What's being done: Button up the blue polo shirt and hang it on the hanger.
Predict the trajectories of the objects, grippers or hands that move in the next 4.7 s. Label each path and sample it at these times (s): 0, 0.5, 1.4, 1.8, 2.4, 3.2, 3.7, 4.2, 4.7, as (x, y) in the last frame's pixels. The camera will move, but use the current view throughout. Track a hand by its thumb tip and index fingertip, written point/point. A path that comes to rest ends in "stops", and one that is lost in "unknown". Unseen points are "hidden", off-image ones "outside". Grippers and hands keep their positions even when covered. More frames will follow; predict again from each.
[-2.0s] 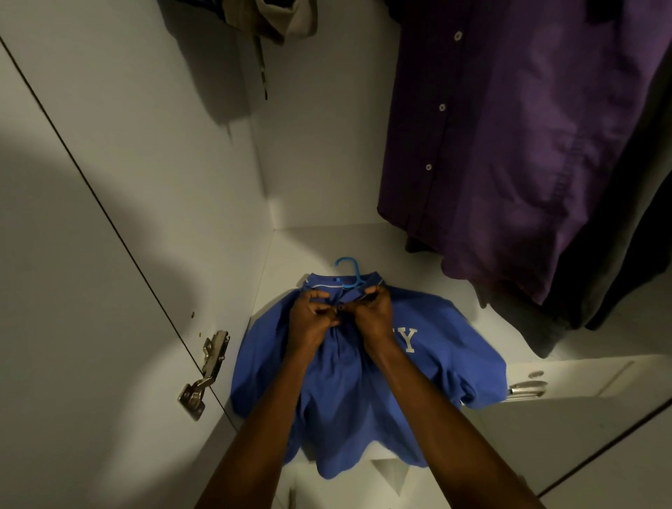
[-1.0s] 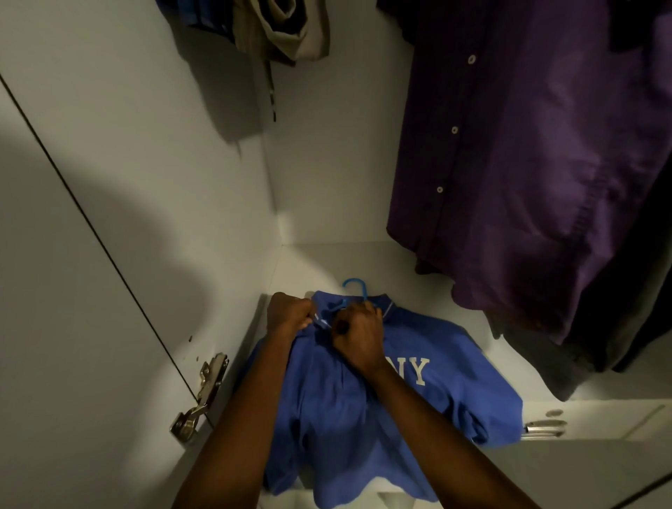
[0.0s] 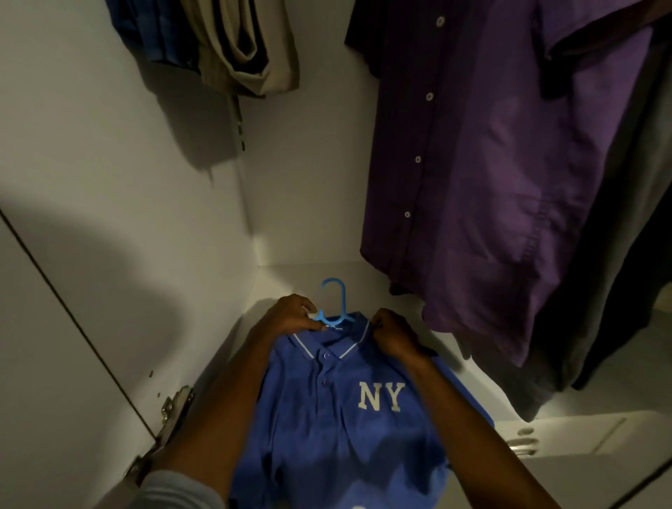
blue polo shirt: (341, 425) (342, 452) outside outside hidden hidden outside outside outside
blue plastic hanger: (340, 313) (348, 307) outside hidden hidden hidden hidden outside outside
left hand: (326, 333)/(311, 320) (317, 309)/(307, 298) (362, 368)/(357, 361) (455, 368)/(424, 337) outside (274, 112)/(269, 174) outside outside outside
right hand: (378, 329)/(377, 328) (379, 327)/(378, 325) (512, 462)/(515, 445) outside outside unknown

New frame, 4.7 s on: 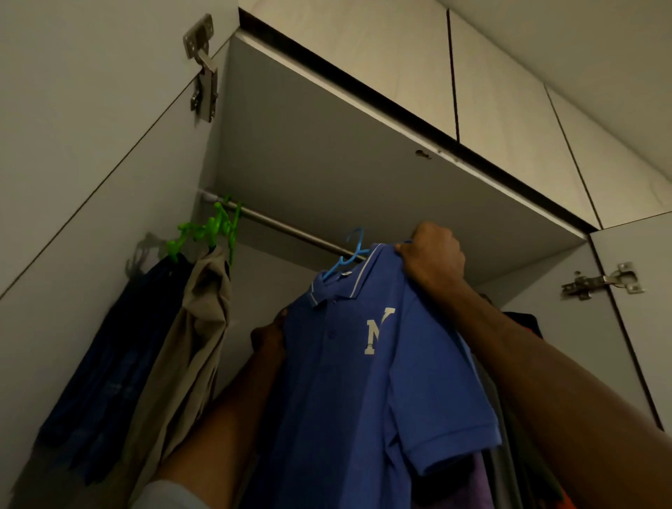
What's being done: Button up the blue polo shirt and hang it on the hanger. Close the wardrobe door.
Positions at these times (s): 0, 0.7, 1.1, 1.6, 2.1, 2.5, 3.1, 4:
blue polo shirt: (362, 388) (362, 413) (343, 432) (343, 505) (342, 479) outside stops
blue plastic hanger: (355, 255) (344, 273) (348, 277) (361, 273) (361, 273) (361, 273) hidden hidden
left hand: (289, 318)/(283, 326) (280, 345)/(281, 350) (289, 370)/(284, 372) (361, 492)/(332, 444) outside outside unknown
right hand: (398, 241)/(410, 252) (385, 275)/(396, 284) (391, 308)/(407, 308) (374, 429)/(407, 421) outside outside unknown

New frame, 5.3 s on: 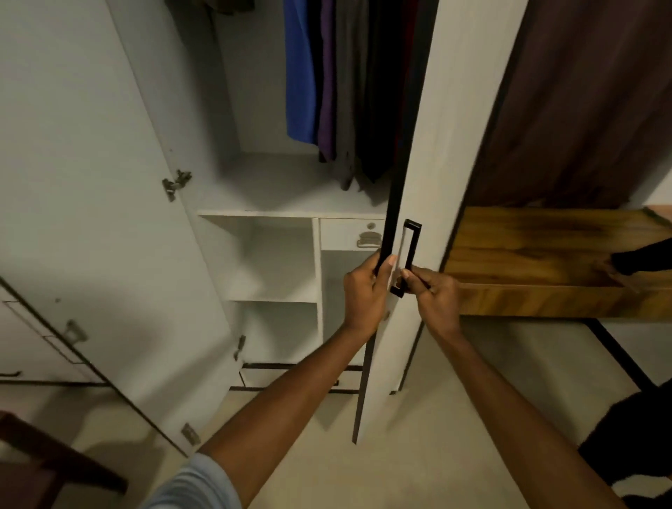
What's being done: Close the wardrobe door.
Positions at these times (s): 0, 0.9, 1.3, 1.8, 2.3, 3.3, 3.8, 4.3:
light wood wardrobe door with keyhole: (441, 168) (403, 129) (403, 127) (399, 121) (394, 120) (401, 120) stops
light wood wardrobe door: (94, 199) (94, 199) (94, 199) (94, 199) (94, 199) (66, 169) (55, 146) (68, 142)
left hand: (387, 257)/(388, 250) (315, 182)/(319, 186) (313, 171)/(317, 173) (313, 163)/(316, 174) (312, 171)/(311, 178) outside outside/(5, 245) (15, 242)/(56, 263)
right hand: (401, 270)/(396, 267) (325, 216)/(325, 227) (321, 204)/(322, 216) (321, 197)/(321, 208) (325, 215)/(327, 216) (22, 333)/(74, 280) outside/(61, 260) (75, 300)/(98, 267)

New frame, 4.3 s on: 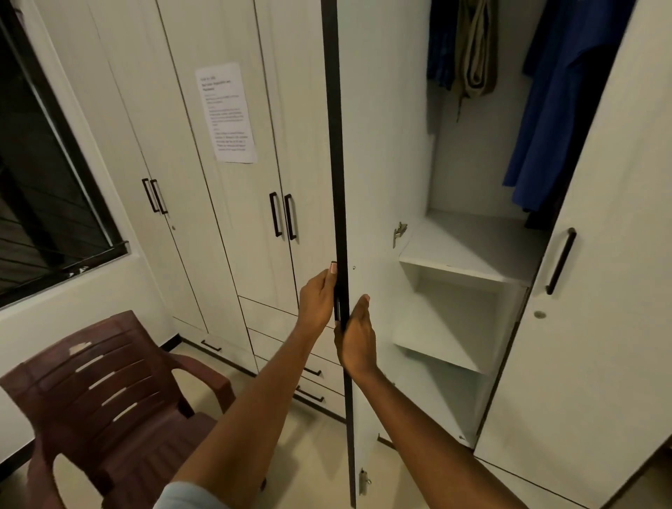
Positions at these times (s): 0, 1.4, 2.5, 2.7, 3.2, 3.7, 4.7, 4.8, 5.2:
light wood wardrobe door: (373, 199) (468, 182) (461, 179) (460, 179) (416, 366) stops
left hand: (335, 267)/(344, 287) (532, 253)/(520, 266) (542, 235)/(528, 255) (542, 235)/(527, 255) (526, 255)/(508, 264) (409, 346)/(396, 336) (166, 504)/(140, 501) (159, 501)/(132, 498) (146, 459)/(119, 461)
right hand: (346, 318)/(363, 296) (520, 295)/(526, 293) (524, 288)/(522, 288) (527, 286)/(524, 286) (530, 291)/(528, 289) (445, 336)/(453, 332) (222, 426)/(228, 396) (213, 425)/(221, 395) (196, 399)/(206, 379)

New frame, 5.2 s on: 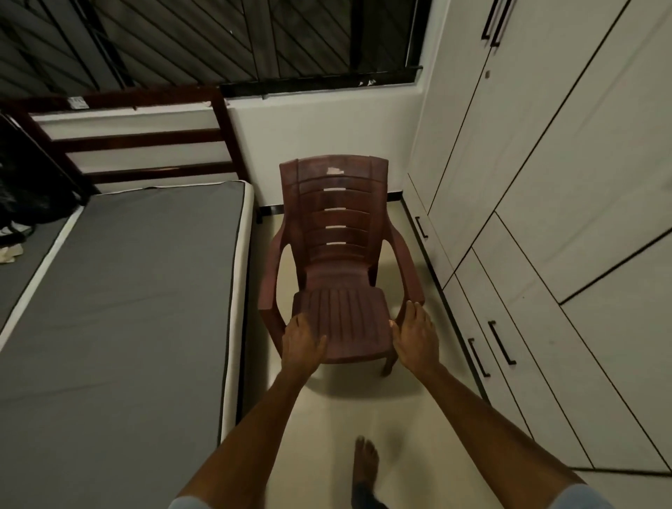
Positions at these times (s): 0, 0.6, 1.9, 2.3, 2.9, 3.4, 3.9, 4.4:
maroon plastic chair: (338, 271) (338, 271) (331, 224) (325, 207) (318, 180) (317, 172) stops
left hand: (326, 337)/(310, 317) (315, 270)/(295, 254) (281, 225)/(268, 226) unknown
right hand: (391, 322)/(411, 306) (388, 265)/(404, 253) (383, 220)/(397, 211) (372, 193)/(387, 183) (363, 170)/(375, 159) (358, 163)/(371, 154) stops

